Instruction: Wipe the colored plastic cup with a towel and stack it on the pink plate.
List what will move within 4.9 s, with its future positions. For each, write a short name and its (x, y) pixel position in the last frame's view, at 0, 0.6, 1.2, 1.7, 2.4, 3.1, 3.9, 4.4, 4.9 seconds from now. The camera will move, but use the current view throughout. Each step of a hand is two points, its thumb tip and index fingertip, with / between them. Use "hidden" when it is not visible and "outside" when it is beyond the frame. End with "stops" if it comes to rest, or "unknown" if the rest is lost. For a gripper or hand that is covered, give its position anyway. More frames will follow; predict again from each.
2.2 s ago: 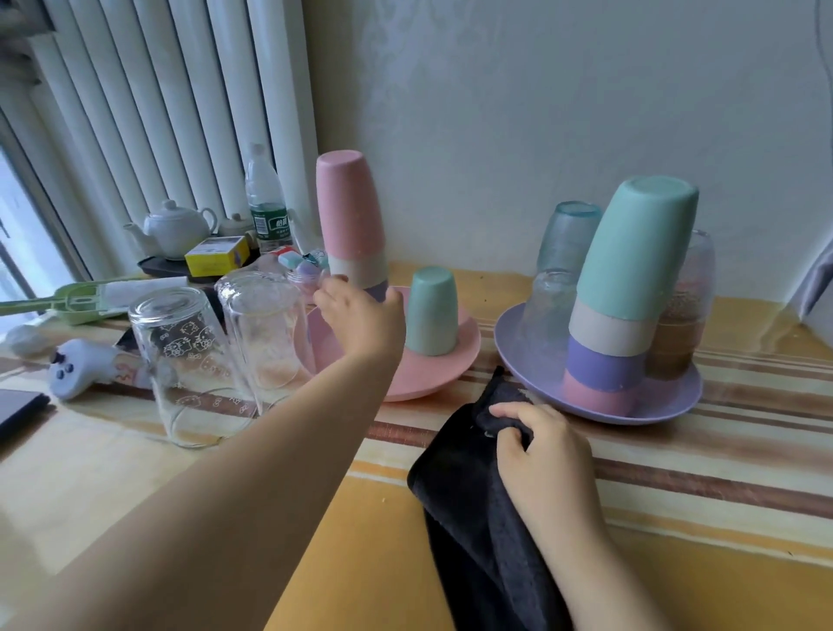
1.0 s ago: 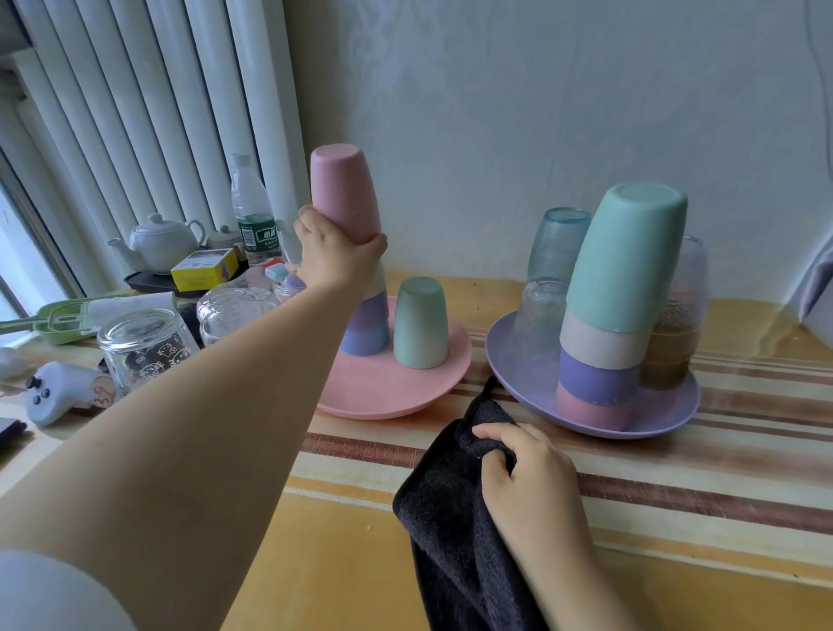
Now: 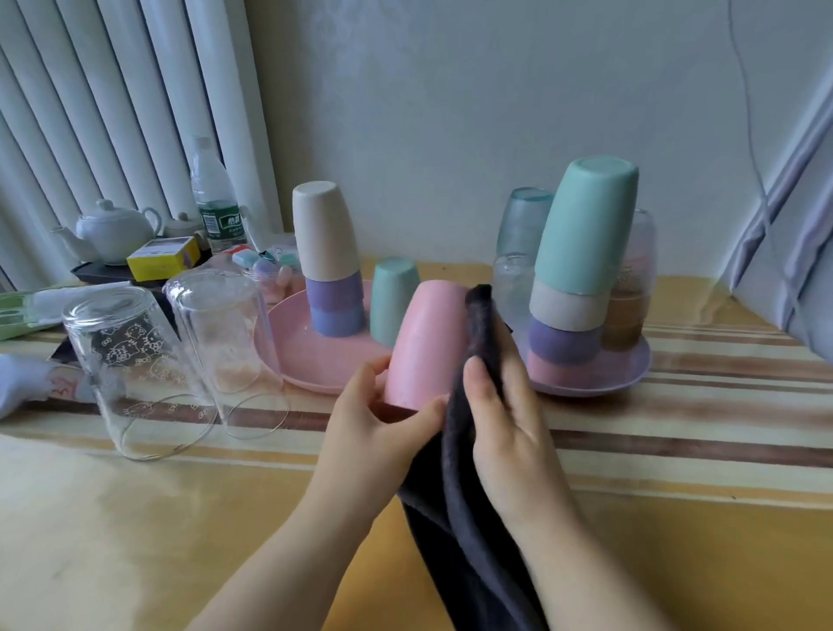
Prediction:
pink plastic cup: (428, 346) (446, 353) (407, 348) (454, 380) (454, 389) (428, 381) (419, 364) (425, 369) (414, 376)
dark gray towel: (469, 488) (466, 499) (441, 501) (483, 503) (485, 513) (458, 513) (443, 510) (469, 510) (445, 511)
left hand: (457, 411)/(425, 364) (431, 416)/(448, 387) (424, 395)/(411, 336) (429, 386)/(449, 371) (434, 393)/(466, 383) (436, 399)/(437, 367) (423, 380)/(419, 364) (389, 359)/(435, 362) (434, 394)/(422, 376)
right hand: (471, 352)/(480, 298) (503, 356)/(492, 322) (445, 372)/(464, 317) (510, 355)/(477, 343) (502, 353)/(478, 336) (479, 356)/(474, 330) (454, 376)/(465, 320) (478, 369)/(477, 334) (457, 373)/(455, 320)

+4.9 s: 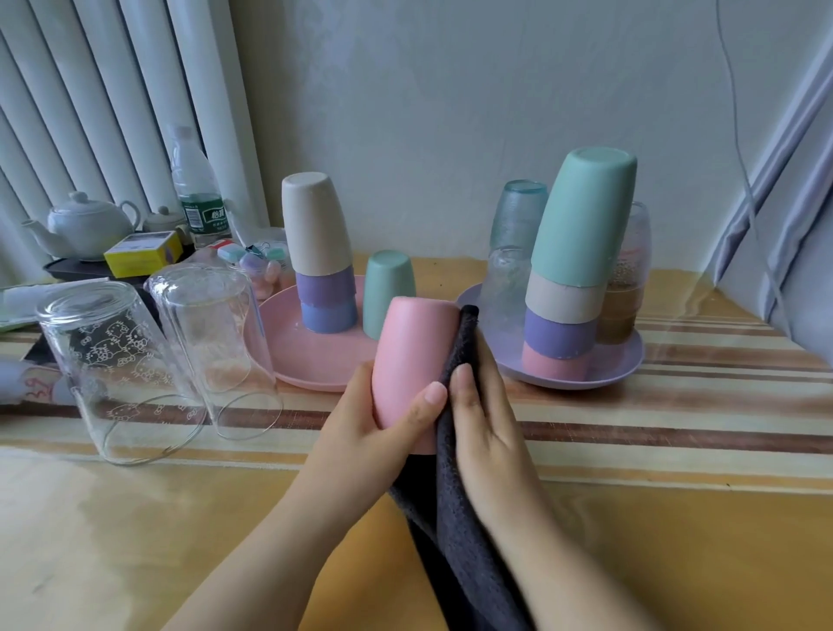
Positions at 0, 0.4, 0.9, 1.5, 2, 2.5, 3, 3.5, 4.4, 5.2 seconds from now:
pink plastic cup: (415, 371) (411, 364) (389, 351) (390, 340) (381, 214) (393, 261) stops
white plastic cup: (316, 224) (316, 224) (316, 224) (316, 224) (316, 224) (316, 224) (316, 224) (315, 222) (312, 155) (424, 355)
dark gray towel: (450, 507) (457, 503) (437, 507) (444, 498) (435, 488) (433, 488) (429, 479) (426, 475) (428, 478) (457, 490)
left hand: (439, 389)/(422, 371) (393, 367)/(430, 352) (424, 385)/(399, 341) (437, 366)/(392, 346) (414, 243)/(365, 218) (415, 284)/(367, 268) (352, 235)/(256, 237) (352, 257)/(300, 259) (350, 200)/(290, 190) (452, 421)/(440, 358)
right hand: (461, 367)/(456, 313) (467, 371)/(463, 338) (428, 375)/(440, 319) (445, 378)/(428, 348) (439, 393)/(423, 365) (437, 393)/(424, 358) (437, 390)/(421, 362) (437, 390)/(422, 361) (440, 389)/(415, 367) (468, 352)/(488, 298)

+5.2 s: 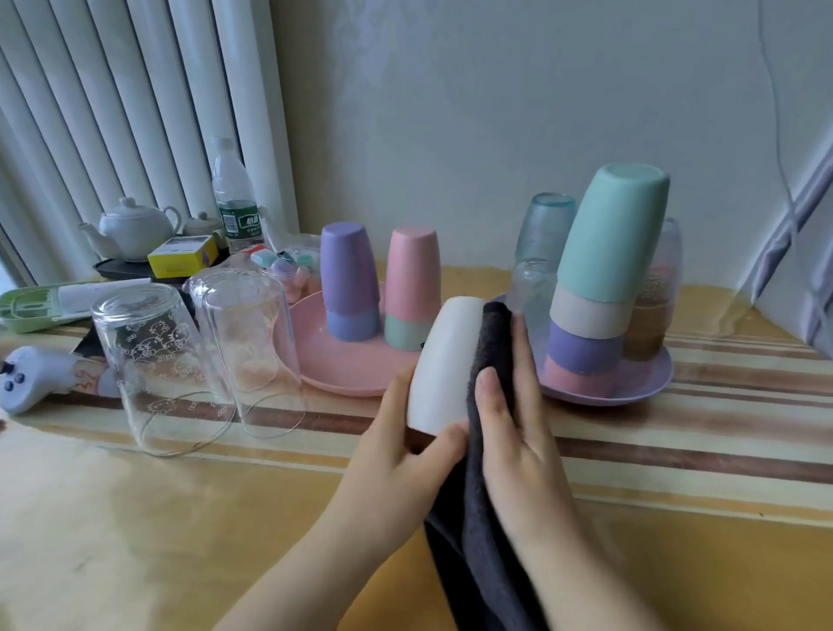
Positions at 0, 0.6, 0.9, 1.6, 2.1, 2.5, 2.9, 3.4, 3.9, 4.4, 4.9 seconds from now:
white plastic cup: (446, 366) (443, 356) (445, 352) (460, 409) (445, 390) (441, 389) (431, 378) (457, 402) (419, 378) (447, 416) (393, 348)
dark gray towel: (475, 501) (470, 513) (462, 507) (503, 520) (468, 518) (479, 518) (462, 512) (496, 520) (456, 514) (494, 532) (480, 534)
left hand: (472, 432)/(462, 368) (416, 408)/(415, 363) (416, 375)/(423, 354) (445, 421)/(468, 392) (460, 419)/(449, 373) (424, 376)/(461, 366) (395, 357)/(419, 377) (431, 407)/(457, 368) (423, 388)/(420, 381) (469, 498)/(466, 390) (427, 380)/(401, 353)
right hand: (491, 364)/(512, 311) (500, 376)/(471, 361) (478, 376)/(498, 324) (519, 373)/(458, 341) (498, 373)/(499, 335) (486, 365)/(473, 347) (472, 382)/(467, 330) (491, 365)/(451, 353) (463, 386)/(460, 356) (487, 387)/(476, 396) (474, 408)/(463, 360)

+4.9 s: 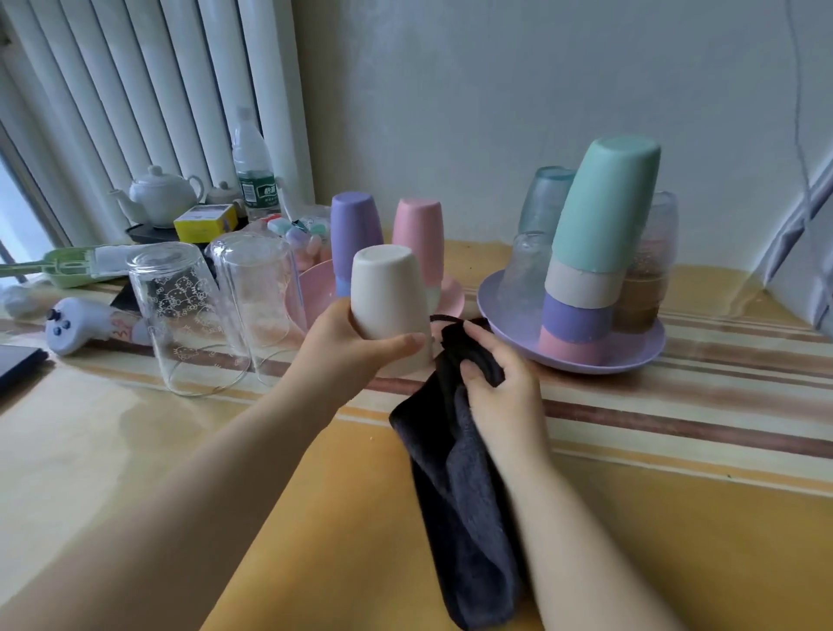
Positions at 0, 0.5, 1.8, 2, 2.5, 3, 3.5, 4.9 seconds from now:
white plastic cup: (391, 308) (411, 153) (416, 210) stops
purple plastic cup: (354, 230) (354, 230) (362, 229) (358, 231) (351, 229) (351, 223) (346, 190) (422, 312)
dark gray towel: (459, 475) (451, 463) (444, 447) (442, 446) (444, 449) (444, 449) (444, 450) (454, 453)
left hand: (419, 338)/(396, 313) (443, 185)/(403, 159) (387, 262)/(341, 247) (380, 257)/(336, 249) (376, 253)/(331, 250) (372, 252)/(323, 237) (375, 222)/(315, 204) (414, 353)/(447, 327)
right hand: (463, 366)/(454, 322) (464, 373)/(439, 340) (458, 370)/(438, 338) (457, 370)/(435, 338) (458, 370)/(437, 338) (457, 370)/(437, 337) (456, 371)/(436, 337) (482, 333)/(442, 319)

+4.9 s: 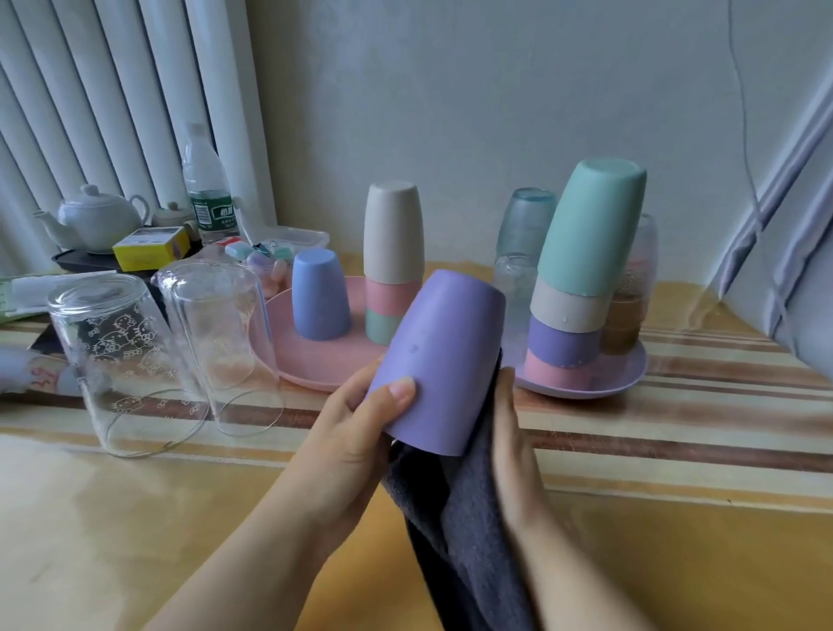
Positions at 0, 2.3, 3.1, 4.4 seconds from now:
purple plastic cup: (440, 363) (460, 389) (447, 381) (432, 376)
dark gray towel: (461, 510) (482, 517) (478, 522) (460, 517)
left hand: (415, 400)/(445, 365) (432, 361)/(415, 380) (411, 356)/(443, 372) (452, 416)/(434, 361)
right hand: (484, 369)/(436, 354) (523, 339)/(488, 323) (501, 361)/(485, 338) (479, 365)/(475, 324)

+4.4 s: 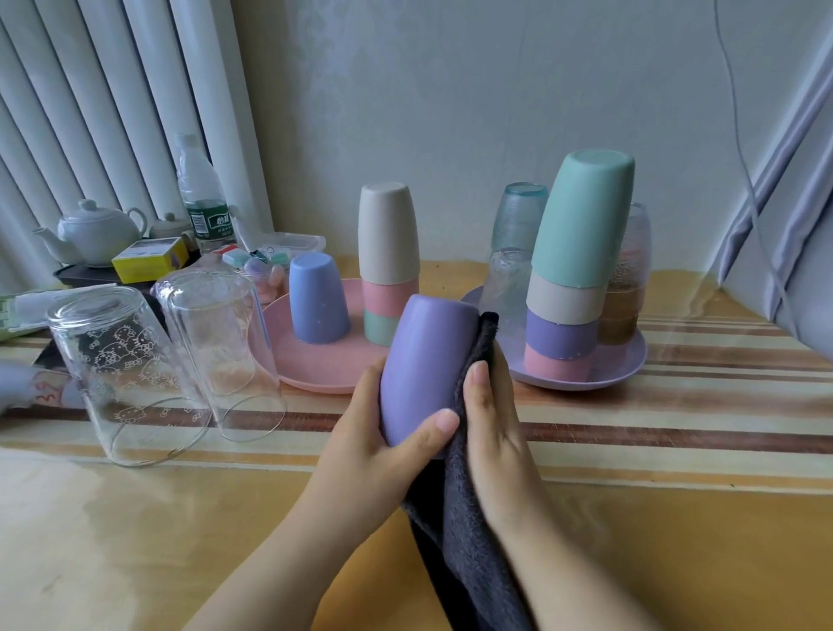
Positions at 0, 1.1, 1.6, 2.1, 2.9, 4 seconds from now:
purple plastic cup: (426, 372) (405, 362) (380, 121) (390, 190) stops
blue plastic cup: (318, 298) (318, 298) (318, 298) (318, 298) (321, 288) (414, 381)
dark gray towel: (459, 510) (456, 499) (442, 480) (443, 492) (449, 491) (454, 512)
left hand: (446, 411)/(428, 358) (443, 401)/(393, 362) (408, 159)/(359, 140) (411, 212)/(352, 194) (349, 302)/(296, 299) (435, 385)/(412, 361)
right hand: (472, 359)/(468, 318) (474, 369)/(456, 355) (473, 369)/(454, 361) (469, 369)/(448, 362) (466, 373)/(456, 375) (467, 355)/(467, 315)

